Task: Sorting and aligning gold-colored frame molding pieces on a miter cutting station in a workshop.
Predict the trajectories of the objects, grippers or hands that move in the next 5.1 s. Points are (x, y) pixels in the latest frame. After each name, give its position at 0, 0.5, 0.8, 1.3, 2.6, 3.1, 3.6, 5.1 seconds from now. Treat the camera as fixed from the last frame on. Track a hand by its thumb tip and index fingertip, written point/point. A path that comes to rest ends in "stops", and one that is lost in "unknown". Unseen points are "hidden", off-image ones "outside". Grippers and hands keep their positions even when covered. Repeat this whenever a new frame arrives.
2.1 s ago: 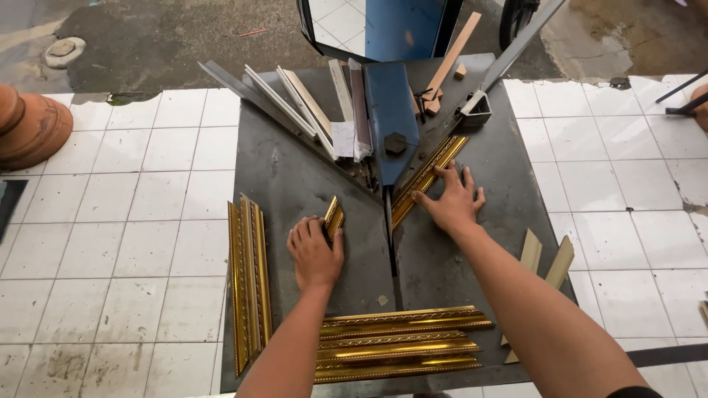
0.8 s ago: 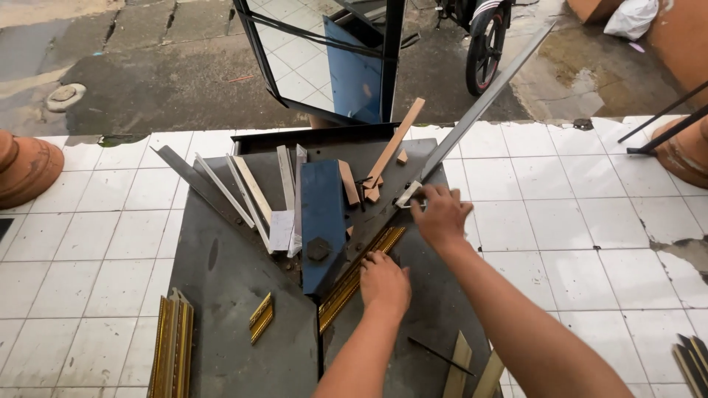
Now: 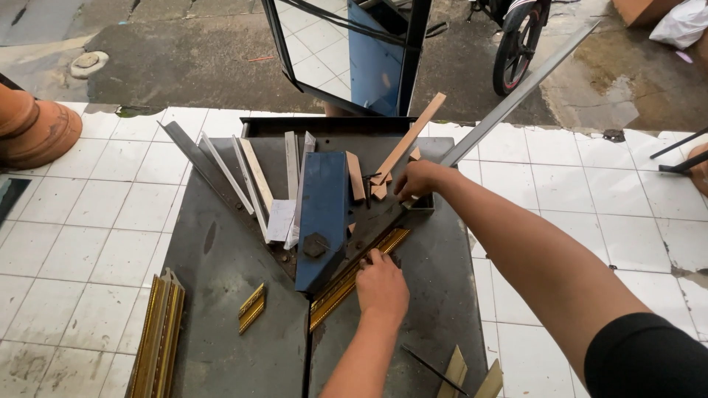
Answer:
gold frame molding strip: (357, 279) (358, 279) (359, 279) (358, 281) (360, 277) (362, 276) (359, 280) outside
triangular metal stop block: (419, 200) (420, 200) (419, 201) (417, 203) (407, 220) (408, 220) (405, 217) (406, 213)
left hand: (398, 276)/(378, 263) (399, 277)/(379, 263) (398, 278)/(378, 263) (399, 279)/(379, 264) (386, 286)/(379, 262) (386, 285)/(379, 263) (385, 287)/(378, 266) outside
right hand: (396, 198)/(396, 191) (406, 189)/(407, 183) (410, 187)/(416, 179) (411, 187)/(409, 182) (378, 219)/(397, 211) (382, 217)/(395, 207) (394, 206)/(409, 194) (367, 388)/(355, 394)

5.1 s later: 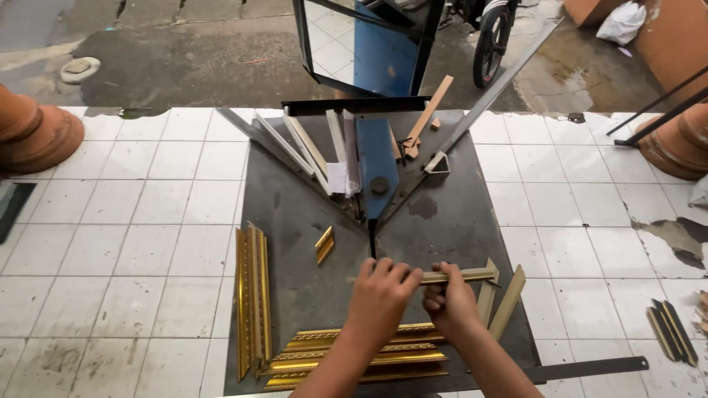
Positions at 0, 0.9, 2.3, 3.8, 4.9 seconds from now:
gold frame molding strip: (429, 276) (371, 285) (254, 286) hidden hidden
small gold molding offcut: (324, 244) (324, 244) (324, 244) (463, 199) hidden
left hand: (404, 284)/(412, 273) (270, 315)/(271, 326) (277, 283)/(267, 266) (506, 208)/(507, 199) (503, 178)/(494, 167)
right hand: (444, 265)/(435, 270) (369, 256)/(379, 283) (384, 299)/(391, 301) (492, 194)/(479, 190) (519, 214)/(494, 221)

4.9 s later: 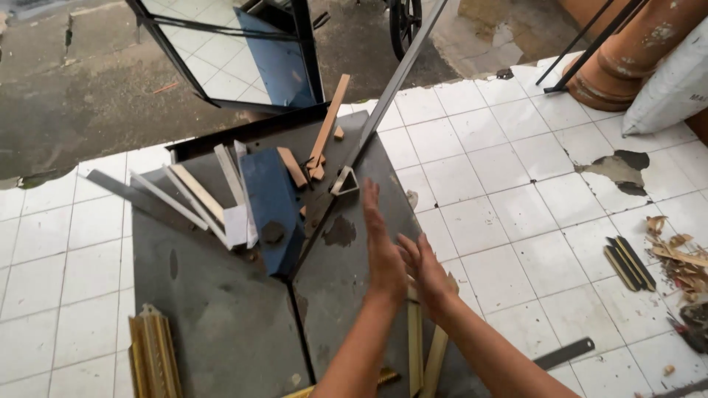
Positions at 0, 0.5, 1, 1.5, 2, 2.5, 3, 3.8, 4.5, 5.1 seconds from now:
gold frame molding strip: hidden outside (282, 360) (240, 324) (242, 317) (219, 278) (222, 270) (218, 265) (244, 312) (304, 298)
black pen: outside outside outside outside (301, 384) (336, 355) stops
bunch of gold molding strips: (154, 354) (154, 354) (154, 354) (162, 387) outside stops
left hand: (373, 220)/(378, 194) (271, 378)/(276, 361) outside (201, 396)/(154, 378) (280, 371)/(270, 329) (263, 320)/(248, 283) (257, 313)/(249, 276) (255, 312)/(249, 274) (275, 317)/(271, 304) (285, 356)/(267, 325)
right hand: (419, 239)/(404, 243) (337, 389)/(327, 371) (346, 358)/(348, 356) (293, 342)/(295, 333) (354, 350)/(344, 335) (331, 302)/(332, 278) (351, 285)/(337, 259) (344, 282)/(335, 258) (293, 338)/(304, 315) (342, 258)/(349, 247)

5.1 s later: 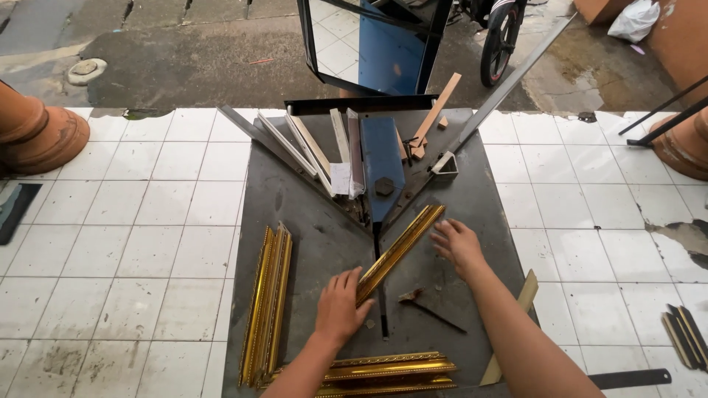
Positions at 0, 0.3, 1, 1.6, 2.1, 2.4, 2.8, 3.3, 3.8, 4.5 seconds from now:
gold frame molding strip: (396, 254) (394, 259) (402, 230) (402, 232) (401, 204) (400, 208) (407, 216) (407, 226) stops
small gold molding offcut: hidden hidden hidden hidden hidden hidden (368, 257) (365, 293) (537, 264) (473, 191)
tiny gold corner offcut: (409, 295) (409, 295) (409, 295) (409, 295) (409, 295) (409, 295) (409, 295) (403, 273) hidden hidden
left hand: (369, 299)/(359, 269) (329, 264)/(331, 247) (332, 264)/(330, 238) (332, 263)/(330, 239) (331, 235)/(330, 212) (332, 237)/(329, 215) (373, 265)/(354, 252) (366, 294)/(360, 299) (512, 247)/(497, 259) (517, 213)/(517, 208)
right hand: (445, 224)/(446, 220) (398, 262)/(403, 241) (405, 231)/(415, 212) (400, 235)/(413, 216) (395, 206)/(409, 189) (394, 207)/(410, 191) (403, 228)/(413, 212) (409, 280)/(405, 271) (543, 244)/(526, 245) (477, 198)/(472, 197)

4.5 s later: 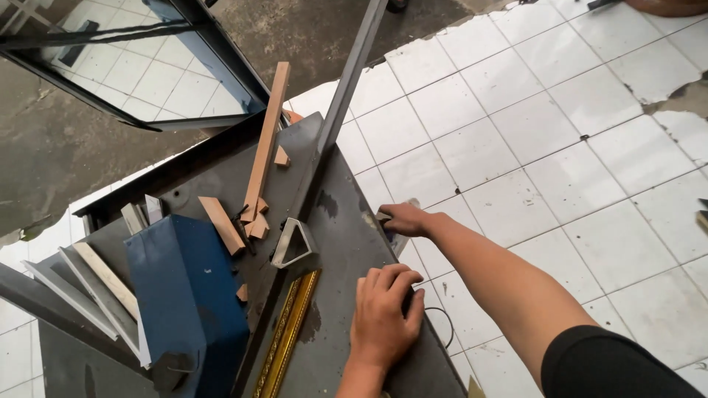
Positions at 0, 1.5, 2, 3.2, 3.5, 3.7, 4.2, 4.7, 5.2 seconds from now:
gold frame molding strip: (285, 335) (292, 367) outside outside outside outside outside outside hidden
gold frame molding strip: outside outside outside outside outside outside outside outside (192, 395)
left hand: (421, 292)/(421, 282) outside outside outside outside outside outside outside outside
right hand: (391, 228)/(386, 223) (289, 378)/(278, 364) outside outside outside outside outside outside outside

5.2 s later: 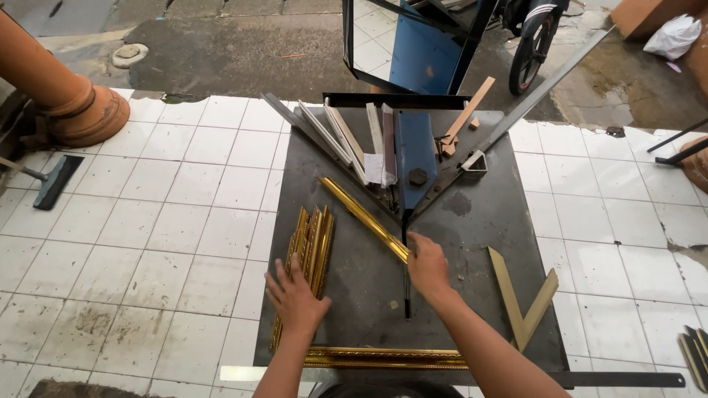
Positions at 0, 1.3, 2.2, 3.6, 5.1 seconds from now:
gold frame molding strip: (366, 220) (357, 202) (358, 190) (376, 234) (425, 233)
bunch of gold molding strips: (303, 265) (319, 232) stops
left hand: (330, 299)/(297, 258) (387, 248)/(370, 207) (375, 231)/(375, 200) (396, 256)/(395, 241) (390, 267)/(386, 250)
right hand: (417, 254)/(411, 236) (453, 250)/(444, 233) (450, 239)/(441, 220) (424, 265)/(424, 260) (423, 253)/(432, 234)

